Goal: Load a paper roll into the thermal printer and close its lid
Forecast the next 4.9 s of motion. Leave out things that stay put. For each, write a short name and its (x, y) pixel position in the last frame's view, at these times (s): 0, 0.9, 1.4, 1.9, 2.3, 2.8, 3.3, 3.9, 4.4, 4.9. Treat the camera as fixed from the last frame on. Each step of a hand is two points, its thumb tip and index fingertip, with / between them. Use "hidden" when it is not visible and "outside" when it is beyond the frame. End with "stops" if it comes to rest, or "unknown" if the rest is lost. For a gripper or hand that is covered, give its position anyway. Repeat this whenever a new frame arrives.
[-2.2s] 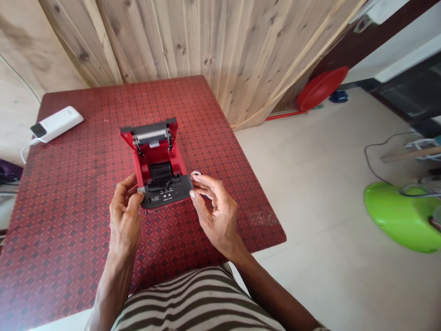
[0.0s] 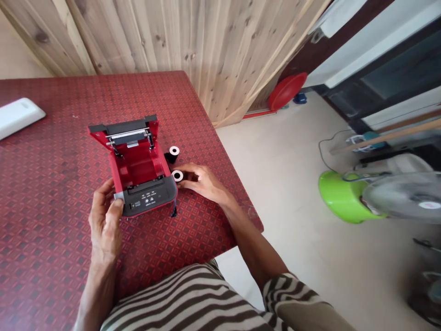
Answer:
blue-black paper roll with wide core: (177, 177) (136, 172) (137, 173) (142, 173) (142, 173) (142, 173) (142, 173) (142, 173) (142, 173) (139, 175)
left hand: (118, 197)/(115, 181) (121, 196)/(119, 181) (122, 197)/(119, 180) (67, 119)/(86, 126) (120, 171)/(113, 155) (123, 178)/(118, 162) (115, 188)/(116, 173) (124, 194)/(119, 172) (121, 194)/(117, 172) (119, 196)/(116, 175)
right hand: (179, 184)/(172, 174) (138, 167)/(136, 172) (145, 168)/(131, 175) (148, 188)/(142, 196) (153, 192)/(147, 198) (150, 194)/(150, 194) (165, 194)/(162, 187) (181, 190)/(175, 188) (172, 179)/(164, 178) (136, 167)/(136, 173)

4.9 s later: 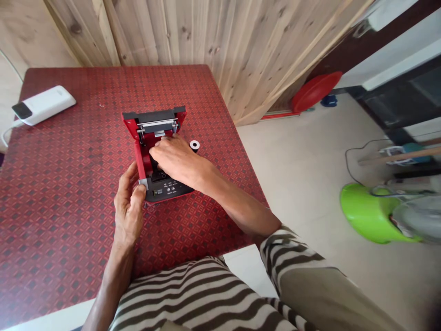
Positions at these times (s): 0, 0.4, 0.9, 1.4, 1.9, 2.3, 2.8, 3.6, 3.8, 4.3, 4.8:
black paper roll with narrow core: (194, 146) (194, 146) (194, 146) (193, 148) (199, 156) (162, 160) (160, 165) (165, 161) (165, 161) hidden hidden
blue-black paper roll with wide core: (158, 165) (181, 164) (197, 178) stops
left hand: (142, 182)/(139, 163) (142, 183)/(139, 163) (140, 182)/(137, 162) (141, 183)/(136, 162) (142, 182)/(137, 163) (143, 182)/(140, 164) (143, 184)/(139, 165) (114, 112)/(120, 110) (129, 116)/(133, 113) (151, 168)/(143, 149) (144, 175)/(140, 157)
right hand: (157, 157)/(156, 163) (174, 173)/(171, 162) (197, 183)/(192, 174) (193, 157)/(193, 143) (197, 178)/(186, 151) (169, 160)/(163, 161) (163, 153)/(163, 162) (170, 181)/(164, 185) (171, 185)/(164, 186) (173, 184)/(164, 182) (184, 187)/(175, 172)

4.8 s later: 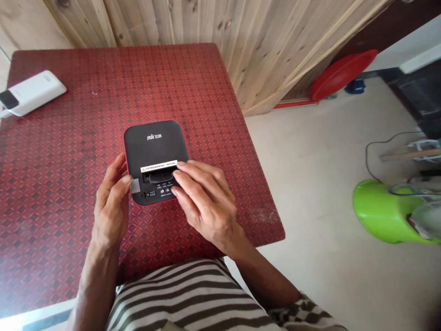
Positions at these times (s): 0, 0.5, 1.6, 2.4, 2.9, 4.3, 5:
red and black thermal printer with hinged lid: (157, 162) (160, 161) (151, 155) (152, 154) (153, 154) (151, 156) (157, 161)
black paper roll with narrow core: hidden hidden (151, 164) (189, 142) stops
blue-black paper roll with wide core: (196, 176) (196, 176) (196, 176) (196, 176) (197, 177) (154, 158) hidden
left hand: (135, 174)/(132, 153) (137, 184)/(133, 157) (133, 184)/(131, 160) (131, 184)/(130, 159) (131, 184)/(131, 161) (115, 170)/(120, 153) (132, 150)/(129, 140)
right hand: (178, 190)/(166, 174) (202, 180)/(194, 175) (147, 148)/(143, 156) (183, 145)/(186, 139) (199, 186)/(193, 172) (152, 184)/(146, 178) (167, 189)/(165, 192)

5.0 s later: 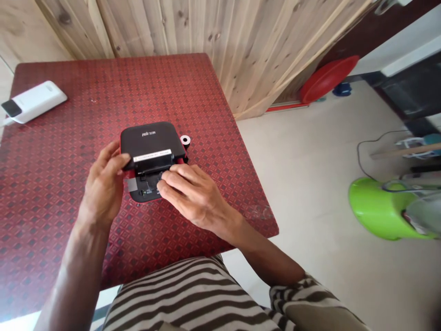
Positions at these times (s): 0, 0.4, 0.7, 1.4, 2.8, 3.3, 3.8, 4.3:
black paper roll with narrow core: (185, 142) (185, 142) (185, 142) (185, 142) (185, 142) (185, 142) (184, 138) (148, 158)
blue-black paper roll with wide core: hidden hidden hidden hidden (210, 156) (191, 175) (192, 174) hidden
left hand: (129, 151)/(127, 143) (135, 162)/(134, 149) (131, 165)/(132, 151) (133, 181)/(131, 167) (130, 183)/(128, 165) stops
right hand: (162, 186)/(161, 190) (167, 180)/(159, 185) (170, 184)/(160, 183) (191, 190)/(188, 179) (197, 169)/(198, 150) (195, 185)/(188, 167) (179, 145)/(178, 137) (158, 156)/(145, 157)

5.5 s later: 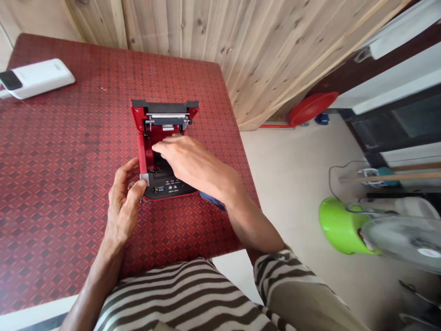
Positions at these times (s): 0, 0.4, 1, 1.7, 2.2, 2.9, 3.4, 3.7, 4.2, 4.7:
right hand: (161, 156)/(154, 160) (164, 177)/(163, 182) (164, 172)/(162, 178) (168, 163)/(162, 173) (166, 157)/(161, 152) (174, 169)/(169, 174) (179, 181)/(171, 184) (179, 183)/(170, 186) (185, 183)/(175, 186) (196, 187)/(192, 180)

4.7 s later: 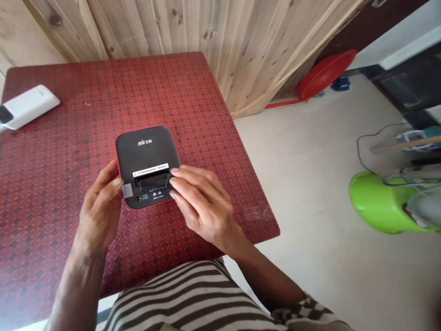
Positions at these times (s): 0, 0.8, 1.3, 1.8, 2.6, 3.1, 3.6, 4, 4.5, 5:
black paper roll with narrow core: hidden hidden (153, 163) (145, 163) (181, 142) stops
blue-black paper roll with wide core: hidden (190, 177) (190, 177) (190, 177) (190, 177) (191, 177) (161, 162) (147, 161) (142, 165) (147, 164)
left hand: (127, 175)/(133, 159) (130, 184)/(126, 161) (131, 185)/(126, 162) (129, 186)/(122, 163) (127, 186)/(121, 163) (127, 186)/(122, 162) (128, 187)/(123, 164) (128, 189)/(124, 165) (128, 188)/(124, 164) (81, 113)/(92, 109)
right hand: (176, 192)/(167, 186) (194, 189)/(189, 193) (189, 174)/(185, 175) (145, 157)/(145, 166) (175, 146)/(179, 139) (196, 182)/(190, 169) (167, 171)/(158, 157) (148, 159)/(149, 165) (141, 186)/(135, 180) (153, 179)/(156, 183)

